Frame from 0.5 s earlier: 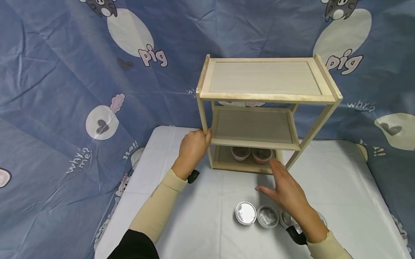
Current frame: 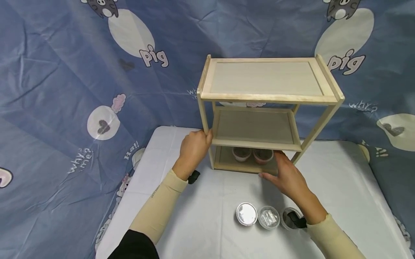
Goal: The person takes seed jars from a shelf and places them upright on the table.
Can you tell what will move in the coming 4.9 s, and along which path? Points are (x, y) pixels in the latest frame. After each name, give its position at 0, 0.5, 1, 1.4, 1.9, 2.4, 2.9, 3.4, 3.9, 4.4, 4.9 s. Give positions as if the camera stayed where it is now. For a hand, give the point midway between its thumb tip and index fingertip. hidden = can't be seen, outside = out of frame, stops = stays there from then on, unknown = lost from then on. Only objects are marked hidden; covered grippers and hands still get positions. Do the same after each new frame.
right hand: (261, 159) (259, 154) (257, 152) (257, 151) (257, 150) (258, 151) (258, 152) (259, 152) (258, 151) (260, 155) (257, 161)

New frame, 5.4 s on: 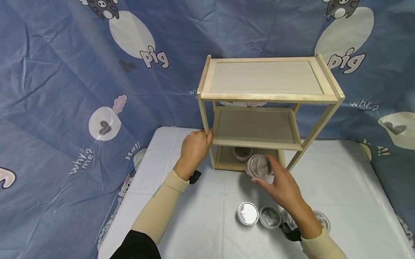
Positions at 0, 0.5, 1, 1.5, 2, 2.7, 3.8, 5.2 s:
clear seed jar with foil lid: (259, 167) (253, 176) (243, 185) (232, 192) (225, 201) (226, 204) stops
right hand: (255, 168) (250, 176) (240, 184) (227, 192) (220, 201) (221, 203) (222, 206) (232, 183)

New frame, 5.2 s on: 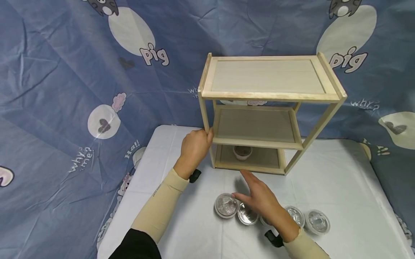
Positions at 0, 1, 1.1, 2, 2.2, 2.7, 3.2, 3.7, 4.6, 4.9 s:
right hand: (232, 182) (246, 155) (246, 155) (239, 150) (239, 150) (238, 151) (237, 150) (239, 151) (240, 156) (239, 158)

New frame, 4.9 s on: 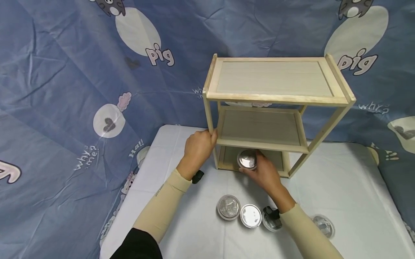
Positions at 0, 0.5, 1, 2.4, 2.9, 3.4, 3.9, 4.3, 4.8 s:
clear seed jar with foil lid: (248, 160) (246, 164) (240, 169) (216, 185) (211, 189) (206, 192) (205, 196) stops
right hand: (243, 159) (242, 163) (237, 169) (210, 182) unknown

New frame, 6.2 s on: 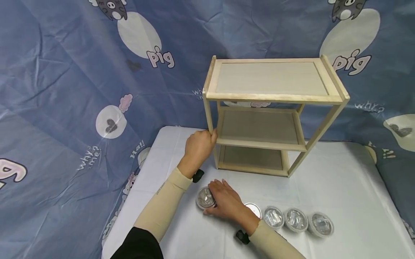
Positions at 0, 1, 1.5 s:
right hand: (202, 198) (204, 200) (218, 194)

